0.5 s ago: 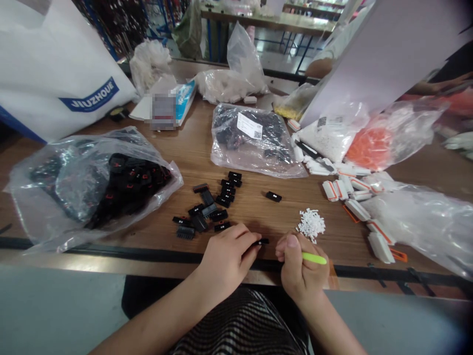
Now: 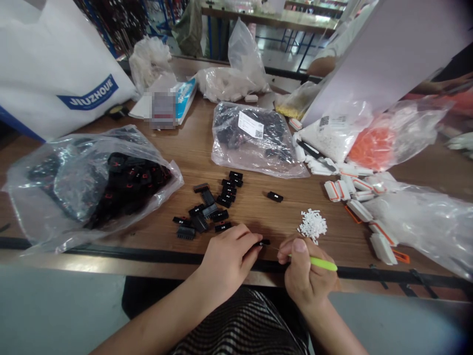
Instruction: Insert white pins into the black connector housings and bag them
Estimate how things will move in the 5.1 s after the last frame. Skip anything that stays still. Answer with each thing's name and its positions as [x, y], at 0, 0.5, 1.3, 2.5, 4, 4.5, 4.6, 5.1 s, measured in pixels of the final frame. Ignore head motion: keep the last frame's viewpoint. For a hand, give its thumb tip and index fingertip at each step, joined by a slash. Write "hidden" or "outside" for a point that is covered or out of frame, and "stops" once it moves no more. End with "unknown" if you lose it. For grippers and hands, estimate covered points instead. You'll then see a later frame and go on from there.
green-handled awl: [314, 261] [312, 264] [320, 266] [340, 278] [311, 265] [307, 263] [307, 263] [324, 272]
black connector housing: [275, 196] [275, 196] [275, 196] [257, 240] [257, 243] [258, 243] [257, 243] [244, 232]
left hand: [293, 245]/[299, 239] [293, 245]/[299, 238] [290, 243]/[294, 237] [287, 242]/[296, 239] [286, 246]/[296, 237] [287, 245]/[296, 237] [287, 245]/[296, 237] [273, 234]/[277, 226]
right hand: [332, 241]/[318, 255] [327, 242]/[317, 258] [339, 243]/[322, 258] [371, 256]/[342, 267] [326, 244]/[314, 257] [324, 244]/[312, 258] [322, 244]/[312, 259] [349, 251]/[327, 264]

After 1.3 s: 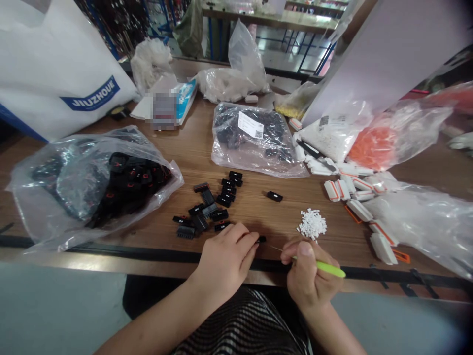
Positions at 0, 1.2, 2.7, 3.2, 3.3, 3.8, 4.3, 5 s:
green-handled awl: [319, 265] [338, 276] [310, 264] [306, 262] [306, 262] [323, 271] [321, 274] [322, 276]
black connector housing: [274, 196] [257, 240] [257, 243] [257, 242] [257, 242] [244, 231] hidden hidden
bunch of black connector housings: [229, 188] [229, 188] [229, 188] [229, 188] [229, 188] [229, 188] [229, 188] [226, 177]
left hand: [289, 242]/[294, 236] [287, 241]/[296, 238] [286, 245]/[296, 237] [286, 245]/[296, 237] [286, 245]/[295, 237] [272, 234]/[277, 226] [275, 198]/[270, 174] [270, 181]/[272, 181]
right hand: [338, 242]/[321, 257] [369, 254]/[341, 266] [326, 243]/[313, 256] [323, 243]/[311, 257] [322, 243]/[311, 258] [348, 250]/[326, 263] [348, 253]/[325, 266] [350, 252]/[327, 268]

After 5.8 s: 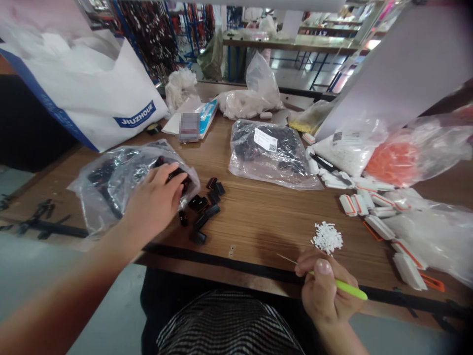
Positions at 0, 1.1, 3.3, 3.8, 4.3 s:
bunch of black connector housings: [214, 192] [214, 192] [221, 198] [226, 211] [81, 147]
left hand: [215, 185]/[220, 174] [233, 203]/[240, 199] [272, 212]/[264, 177] [267, 203]/[266, 205] [153, 138]/[146, 120]

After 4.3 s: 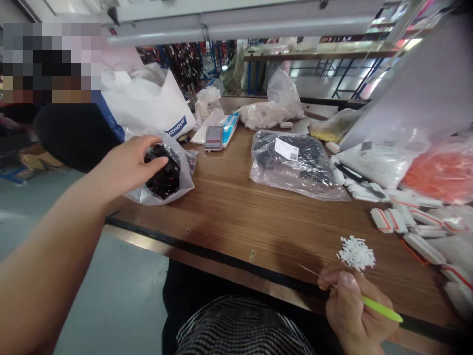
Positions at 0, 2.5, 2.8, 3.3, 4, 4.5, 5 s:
green-handled awl: [362, 300] [382, 237] [381, 237] [382, 236] [382, 238] [379, 239] [380, 242]
labeled clear bag of black housings: [293, 164] [295, 159] [298, 161] [299, 156] [300, 150] stops
black connector housing: hidden [323, 199] [323, 199] [323, 199] [323, 199] [315, 211] [297, 215]
left hand: [199, 147]/[194, 133] [331, 114]/[330, 112] [333, 120]/[333, 116] unknown
right hand: [384, 276]/[363, 285] [430, 246]/[421, 246] [429, 246]/[421, 245] [431, 246]/[422, 246] [430, 247]/[422, 244] [430, 245]/[423, 246] [432, 248]/[424, 248]

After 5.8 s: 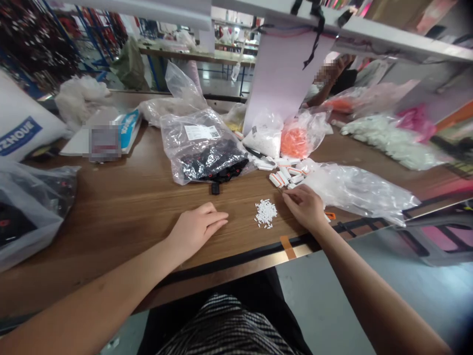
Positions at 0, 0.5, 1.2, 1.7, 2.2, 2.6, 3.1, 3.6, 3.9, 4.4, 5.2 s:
black connector housing: [214, 219] [218, 219] [222, 225] [222, 228] [222, 228] [218, 231] [219, 230] [218, 230] [217, 232] [217, 231] [225, 227]
left hand: [258, 217]/[261, 214] [253, 220]/[260, 213] [257, 227]/[256, 223] [256, 228]/[260, 225] [247, 224]/[258, 215] [258, 232]/[260, 224] [257, 227]/[258, 223] stops
right hand: [322, 191]/[320, 192] [315, 201]/[315, 207] [316, 200]/[315, 205] [315, 200]/[316, 204] [270, 223]/[270, 229] [264, 223]/[264, 228] [264, 219]/[265, 224] [263, 220]/[263, 225] [262, 219]/[263, 225] [263, 227]/[258, 228] [306, 193]/[316, 204]

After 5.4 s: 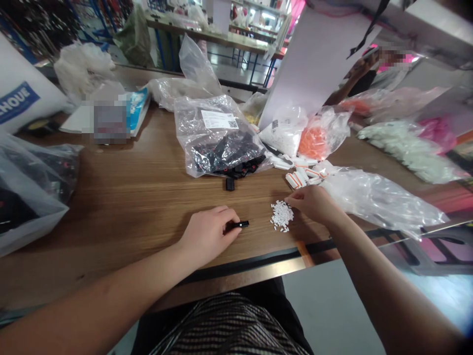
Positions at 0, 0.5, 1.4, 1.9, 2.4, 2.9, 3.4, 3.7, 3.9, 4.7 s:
black connector housing: [239, 225] [239, 225] [237, 228] [237, 228] [231, 217] [221, 208] [223, 206] stops
black connector housing: [230, 183] [230, 183] [230, 183] [230, 183] [230, 183] [240, 202] [231, 227] [234, 231] stops
left hand: [270, 226]/[270, 225] [270, 226]/[270, 225] [272, 227]/[271, 225] [272, 226]/[270, 225] [264, 216]/[262, 215] [254, 204]/[252, 202] [261, 202]/[261, 201] [279, 232]/[274, 224] [271, 237]/[277, 230] [268, 237]/[273, 231]

